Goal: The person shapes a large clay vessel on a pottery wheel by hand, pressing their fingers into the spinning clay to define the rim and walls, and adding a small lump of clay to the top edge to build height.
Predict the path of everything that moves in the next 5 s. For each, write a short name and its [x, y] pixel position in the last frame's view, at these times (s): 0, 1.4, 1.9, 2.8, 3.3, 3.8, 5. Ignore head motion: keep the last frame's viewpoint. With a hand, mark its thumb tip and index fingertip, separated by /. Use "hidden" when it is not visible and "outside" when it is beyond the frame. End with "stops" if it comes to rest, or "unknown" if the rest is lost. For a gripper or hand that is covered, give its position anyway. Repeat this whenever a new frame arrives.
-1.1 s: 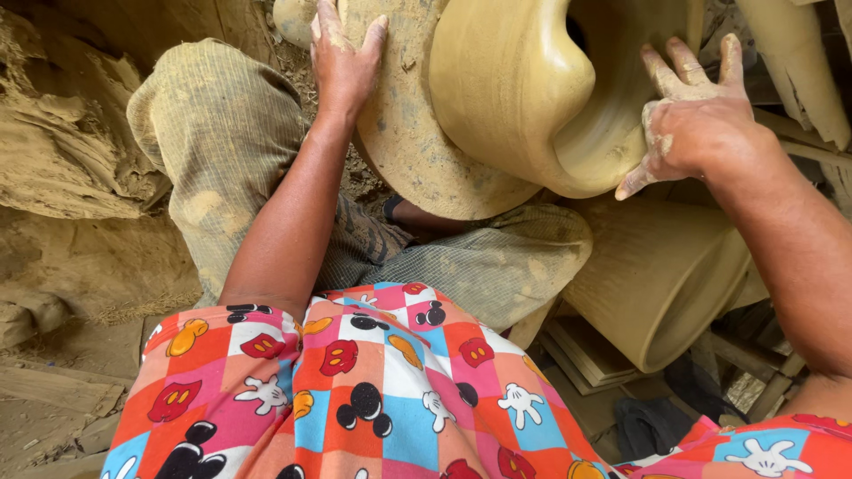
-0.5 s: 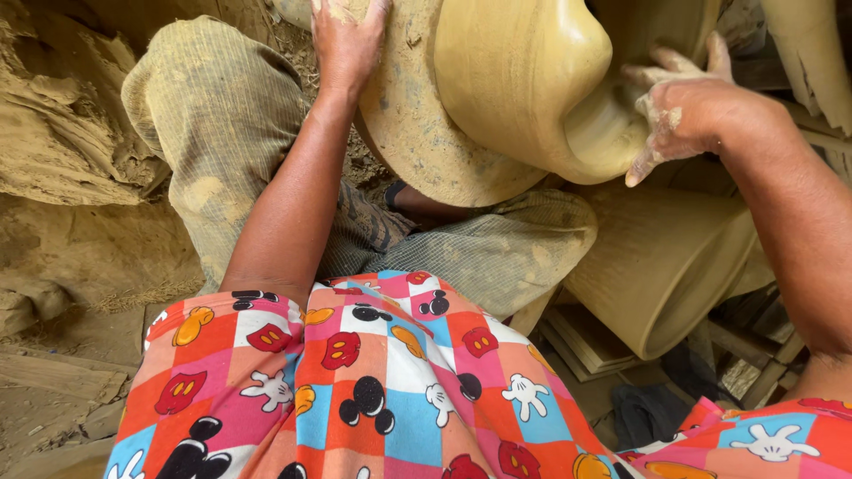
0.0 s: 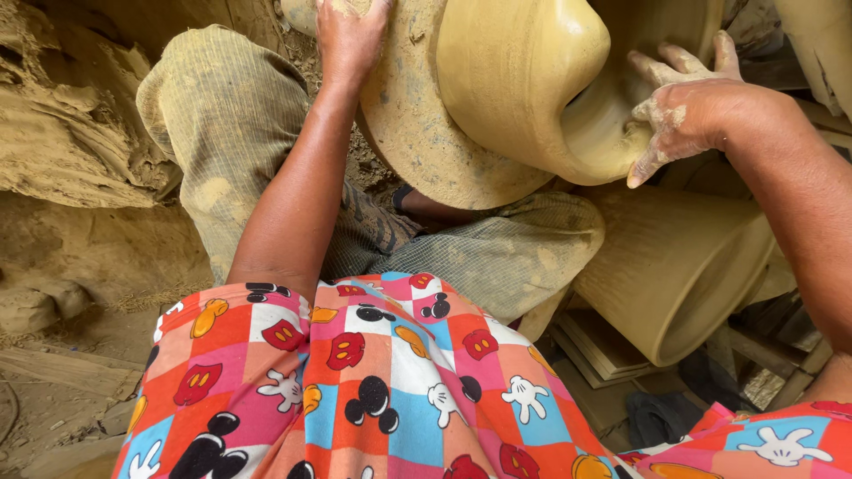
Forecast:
large clay vessel: [575, 73] [560, 77] [553, 79] [515, 60] [508, 60] [511, 56] [544, 68]
round pottery wheel: [450, 133] [447, 128] [434, 129] [420, 122] [417, 122] [421, 123] [430, 131]
left hand: outside [401, 7]/outside outside outside outside outside outside
right hand: [641, 183]/[637, 116] [611, 190]/[603, 144] [594, 223]/[598, 157] [604, 223]/[648, 123] [570, 196]/[611, 160] [542, 196]/[598, 146] [604, 204]/[645, 133]

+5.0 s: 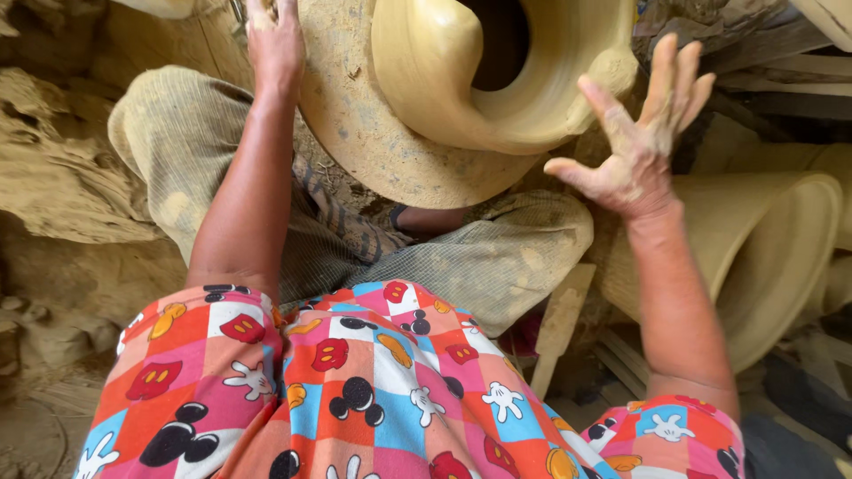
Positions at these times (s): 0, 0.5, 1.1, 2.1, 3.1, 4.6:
large clay vessel: [503, 60] [514, 54] [509, 53] [508, 69] [478, 38] [447, 20]
round pottery wheel: [406, 140] [406, 133] [413, 138] [408, 141] [381, 110] [369, 111]
left hand: outside [303, 13]/[280, 16] [315, 31]/[320, 43] [302, 15]/[281, 7] outside outside
right hand: [550, 172]/[583, 94] [557, 197]/[565, 116] [597, 176]/[601, 105] [547, 181]/[579, 107] [476, 226]/[540, 140] [475, 153]/[548, 64]

